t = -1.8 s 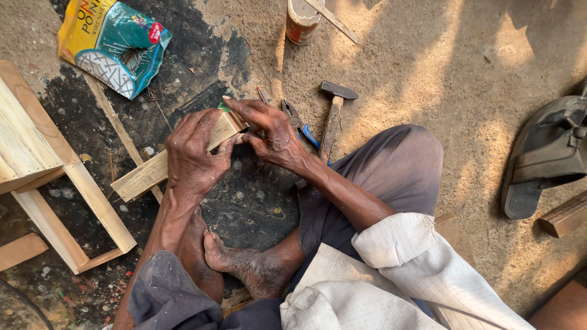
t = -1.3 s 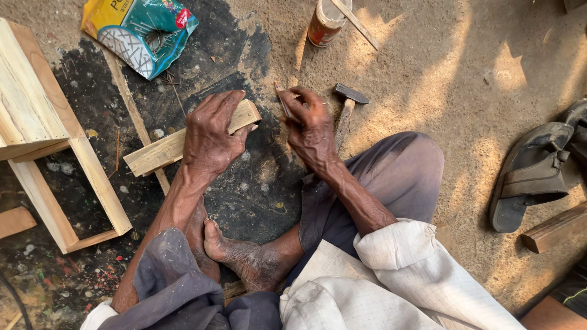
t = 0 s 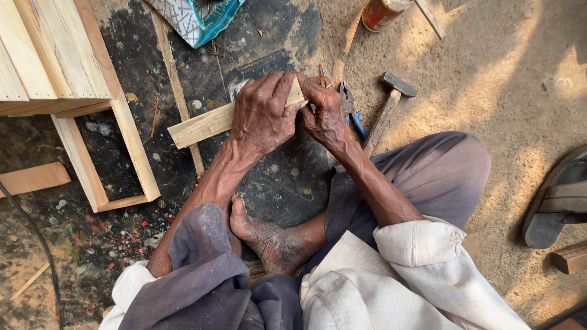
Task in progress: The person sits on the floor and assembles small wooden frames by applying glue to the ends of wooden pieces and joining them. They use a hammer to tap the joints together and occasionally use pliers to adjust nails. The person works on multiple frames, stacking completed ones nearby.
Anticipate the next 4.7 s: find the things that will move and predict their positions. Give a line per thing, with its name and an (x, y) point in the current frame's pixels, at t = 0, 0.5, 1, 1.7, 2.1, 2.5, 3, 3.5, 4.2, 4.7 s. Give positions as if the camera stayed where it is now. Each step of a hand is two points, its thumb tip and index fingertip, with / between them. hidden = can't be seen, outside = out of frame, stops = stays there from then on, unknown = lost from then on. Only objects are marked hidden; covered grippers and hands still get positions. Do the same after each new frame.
wooden-handled hammer: (387, 109) (387, 109) (387, 109) (387, 109) (387, 109) (385, 113) (332, 95) (332, 94) (351, 105) (348, 106)
left hand: (292, 103)/(292, 72) (298, 102)/(295, 74) (296, 101)/(296, 76) (287, 107)/(281, 77) (280, 109)/(279, 78) (281, 107)/(279, 75) (289, 107)/(286, 76) (289, 107)/(287, 77) (297, 104)/(293, 72) (298, 103)/(293, 74)
right hand: (294, 95)/(281, 64) (293, 95)/(283, 62) (295, 97)/(285, 67) (288, 103)/(284, 60) (295, 107)/(290, 71) (373, 124)/(397, 86) (315, 110)/(347, 59) (312, 109)/(333, 65) (343, 121)/(361, 88) (345, 122)/(359, 90)

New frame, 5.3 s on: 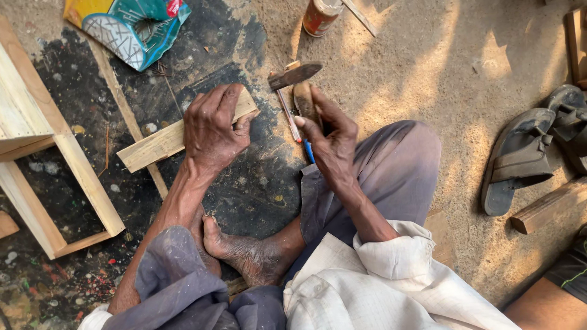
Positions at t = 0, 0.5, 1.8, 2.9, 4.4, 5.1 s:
small narrow pale wooden frame: (188, 133) (188, 131) (192, 129) (195, 128) (193, 128) (200, 129)
wooden-handled hammer: (305, 103) (298, 106) (297, 109) (298, 111) (294, 159) (286, 183)
left hand: (254, 111)/(240, 85) (255, 108)/(241, 86) (252, 106)/(244, 82) (256, 104)/(248, 87) (263, 128)/(238, 92) (187, 152)/(190, 135)
right hand: (294, 120)/(310, 85) (289, 123)/(301, 88) (293, 124)/(287, 101) (301, 123)/(285, 100) (293, 174)/(297, 138) (254, 116)/(232, 89)

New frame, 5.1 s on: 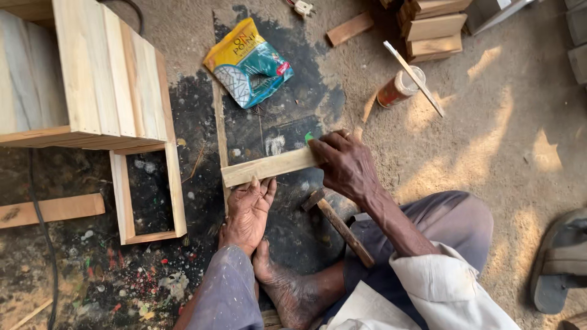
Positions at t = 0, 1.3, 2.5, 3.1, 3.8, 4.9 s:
small narrow pale wooden frame: (275, 165) (249, 173) (249, 171) (250, 171) (253, 164) (252, 164)
left hand: (255, 182)/(260, 168) (295, 183)/(296, 156) (293, 179)/(295, 153) (299, 177)/(301, 152) (304, 172)/(310, 145) (304, 168)/(307, 144)
right hand: (320, 164)/(310, 138) (305, 177)/(300, 156) (303, 174)/(301, 154) (312, 173)/(303, 151) (333, 173)/(324, 143) (314, 163)/(303, 137)

